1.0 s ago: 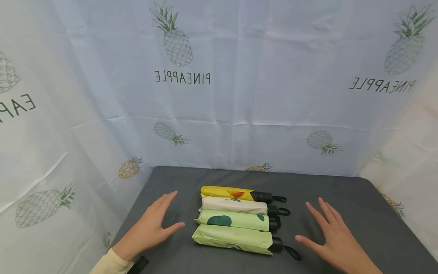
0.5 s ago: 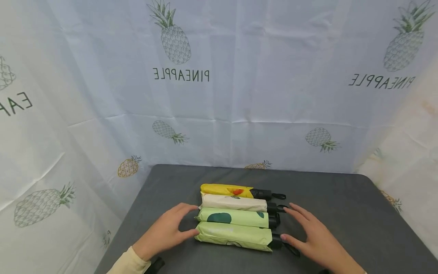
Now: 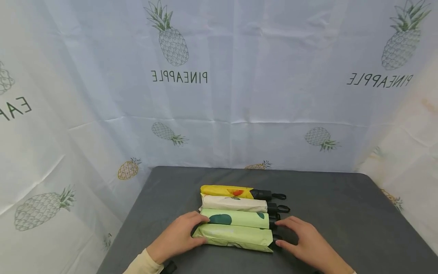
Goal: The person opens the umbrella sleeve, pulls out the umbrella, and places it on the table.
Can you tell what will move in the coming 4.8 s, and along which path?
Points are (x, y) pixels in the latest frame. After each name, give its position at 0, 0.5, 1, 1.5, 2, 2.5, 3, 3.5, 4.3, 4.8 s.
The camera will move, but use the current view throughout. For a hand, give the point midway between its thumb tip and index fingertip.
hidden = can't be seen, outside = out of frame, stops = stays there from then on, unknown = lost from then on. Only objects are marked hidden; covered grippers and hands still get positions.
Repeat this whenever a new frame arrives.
light green umbrella sleeve: (234, 237) (234, 238) (234, 239) (235, 235) (238, 210) (240, 197) (242, 196) stops
black and green folded umbrella: (275, 242) (279, 241) (279, 241) (280, 237) (283, 214) (286, 199) (288, 198) (290, 198) stops
left hand: (208, 235) (208, 242) (207, 245) (206, 240) (211, 211) (215, 195) (218, 196) stops
right hand: (275, 238) (274, 247) (273, 247) (276, 243) (280, 217) (282, 198) (284, 196) (284, 198) (289, 196) (293, 195)

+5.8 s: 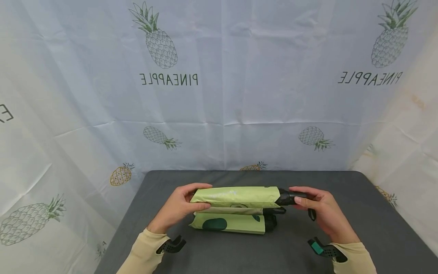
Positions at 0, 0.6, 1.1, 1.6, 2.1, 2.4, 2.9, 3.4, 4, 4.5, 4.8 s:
black and green folded umbrella: (287, 197) (287, 196) (288, 196) (290, 196) (290, 195) (291, 195) (293, 195) (294, 196) (296, 195) (299, 194) (301, 195)
right hand: (294, 194) (301, 193) (306, 193) (310, 192) (313, 191) (316, 191) (320, 191) (323, 193) (328, 192) (332, 192) (335, 193)

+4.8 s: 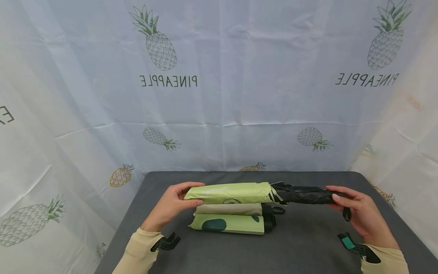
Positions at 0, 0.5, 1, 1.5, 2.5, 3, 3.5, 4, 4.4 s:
light green umbrella sleeve: (229, 193) (217, 196) (224, 222) (230, 243) (231, 249) stops
black and green folded umbrella: (300, 195) (310, 191) (318, 186) (322, 186) (320, 194) stops
left hand: (201, 195) (191, 199) (196, 221) (203, 237) (207, 248) (208, 249) (201, 239) (196, 221) (197, 228)
right hand: (333, 193) (349, 191) (354, 188) (352, 188) (346, 200) unknown

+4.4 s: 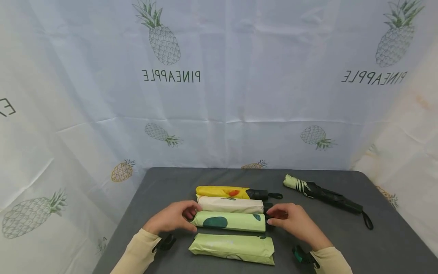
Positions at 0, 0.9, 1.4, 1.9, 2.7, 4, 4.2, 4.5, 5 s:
green umbrella sleeve with dark leaf print: (229, 221) (230, 225) (230, 223) (229, 211) (230, 206) stops
black and green folded umbrella: (269, 221) (270, 224) (271, 221) (272, 212) (274, 207) (277, 204) stops
left hand: (198, 224) (200, 229) (198, 227) (199, 212) (201, 205) stops
right hand: (268, 222) (267, 229) (268, 226) (268, 215) (268, 208) (271, 204) (273, 203) (276, 203) (281, 201)

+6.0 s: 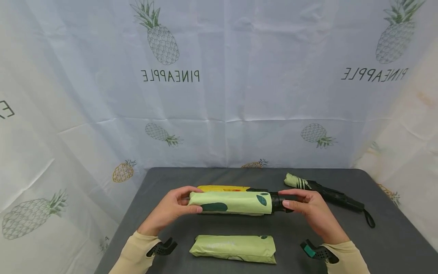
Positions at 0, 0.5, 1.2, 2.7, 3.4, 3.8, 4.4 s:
black and green folded umbrella: (279, 202) (280, 202) (281, 202) (285, 201) (288, 199) stops
right hand: (283, 198) (285, 198) (289, 198) (305, 196) (312, 195) (315, 195) (321, 194)

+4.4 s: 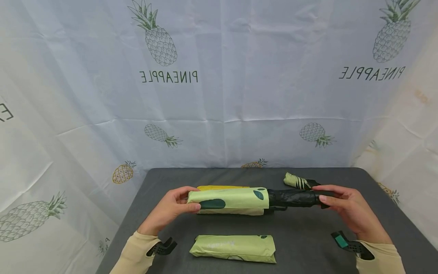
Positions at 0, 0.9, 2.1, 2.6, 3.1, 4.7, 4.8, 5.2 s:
green umbrella sleeve with dark leaf print: (228, 199) (226, 198) (225, 199) (228, 208) (231, 228) stops
black and green folded umbrella: (291, 199) (297, 197) (311, 203) (325, 204) (330, 203) stops
left hand: (199, 201) (197, 201) (198, 201) (201, 207) (203, 223) (203, 227) (201, 224) (198, 205)
right hand: (320, 193) (330, 193) (346, 201) (361, 208) (366, 207) (364, 205) unknown

